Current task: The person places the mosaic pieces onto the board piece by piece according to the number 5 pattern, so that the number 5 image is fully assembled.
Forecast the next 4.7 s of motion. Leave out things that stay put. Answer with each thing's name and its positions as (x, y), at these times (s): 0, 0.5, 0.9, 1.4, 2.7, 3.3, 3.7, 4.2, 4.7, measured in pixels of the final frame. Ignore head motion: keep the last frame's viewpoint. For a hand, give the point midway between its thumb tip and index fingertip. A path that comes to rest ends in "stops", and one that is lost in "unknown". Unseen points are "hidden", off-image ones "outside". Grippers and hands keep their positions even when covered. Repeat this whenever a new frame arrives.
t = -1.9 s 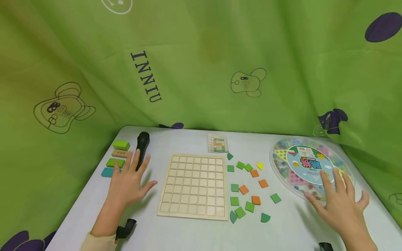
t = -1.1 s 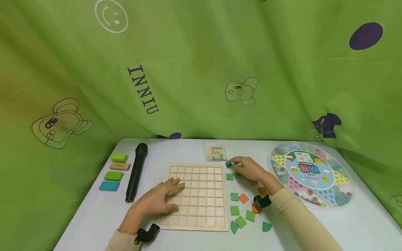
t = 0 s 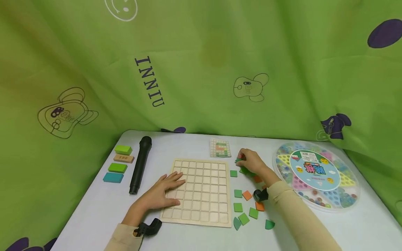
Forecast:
dark green quarter-circle tile: (238, 160) (223, 164) (193, 169) stops
orange square tile: (257, 179) (257, 179) (257, 179) (257, 179) (259, 179) (256, 176) (237, 178) (200, 174) (191, 179)
right hand: (238, 162) (223, 161) (193, 168) (189, 171) (260, 180) (256, 177) (236, 179) (199, 175) (190, 181)

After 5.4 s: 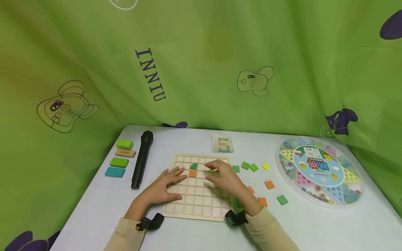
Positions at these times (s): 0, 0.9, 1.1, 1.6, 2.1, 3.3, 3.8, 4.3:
orange square tile: (251, 190) (250, 190) (250, 187) (227, 181) (194, 176) (192, 180) stops
right hand: (205, 172) (251, 191) (251, 188) (227, 182) (194, 178) (214, 182) (258, 196) (263, 202)

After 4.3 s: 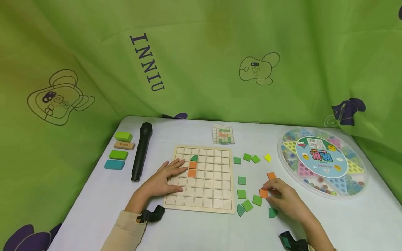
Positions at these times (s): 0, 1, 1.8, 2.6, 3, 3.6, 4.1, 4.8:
orange square tile: (264, 193) (212, 168) (200, 174) stops
orange square tile: (271, 176) (271, 176) (271, 176) (271, 176) (271, 176) (269, 175) (244, 169) (210, 175)
right hand: (264, 195) (212, 170) (200, 177) (231, 168) (266, 172) (270, 176) (243, 171) (209, 176)

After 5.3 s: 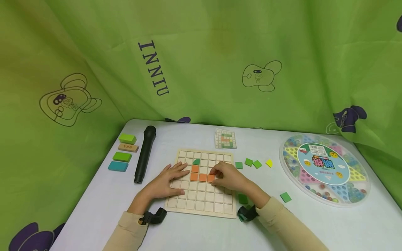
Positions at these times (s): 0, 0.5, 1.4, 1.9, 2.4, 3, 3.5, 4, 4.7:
green square tile: (239, 165) (239, 164) (223, 158) (206, 163) stops
light green square tile: (249, 162) (249, 162) (249, 162) (249, 162) (249, 162) (249, 162) (249, 161) (235, 158) (212, 163)
right hand: (211, 181) (235, 164) (223, 159) (205, 163) (204, 163) (240, 158) (251, 162) (235, 158) (212, 163)

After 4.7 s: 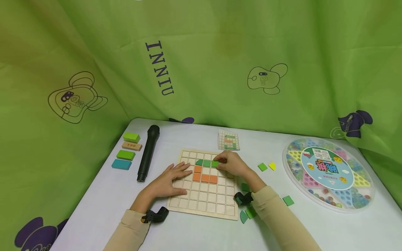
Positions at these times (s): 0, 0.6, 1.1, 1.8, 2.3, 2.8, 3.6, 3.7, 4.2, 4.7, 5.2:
light green square tile: (263, 167) (263, 167) (263, 166) (261, 167) (240, 168) (225, 164) stops
light green square tile: (260, 208) (260, 208) (260, 208) (260, 208) (252, 209) stops
right hand: (215, 164) (227, 162) (261, 164) (262, 168) (240, 169) (224, 165) (231, 163) (238, 162) (271, 164) (272, 165) (270, 167)

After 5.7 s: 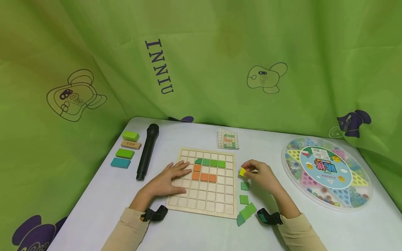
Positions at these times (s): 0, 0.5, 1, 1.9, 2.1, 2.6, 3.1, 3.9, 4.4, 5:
yellow triangle tile: (242, 172) (220, 178) stops
green square tile: (245, 185) hidden hidden (245, 186) (244, 184) (228, 184) (221, 188) stops
light green square tile: (244, 199) (244, 199) (244, 199) (244, 199) (244, 199) (244, 199) (243, 198) (243, 195) (240, 192) (221, 196)
right hand: (243, 172) (220, 178) (219, 180) (246, 187) (245, 186) (229, 185) (221, 189) (242, 196) (239, 194) (220, 198)

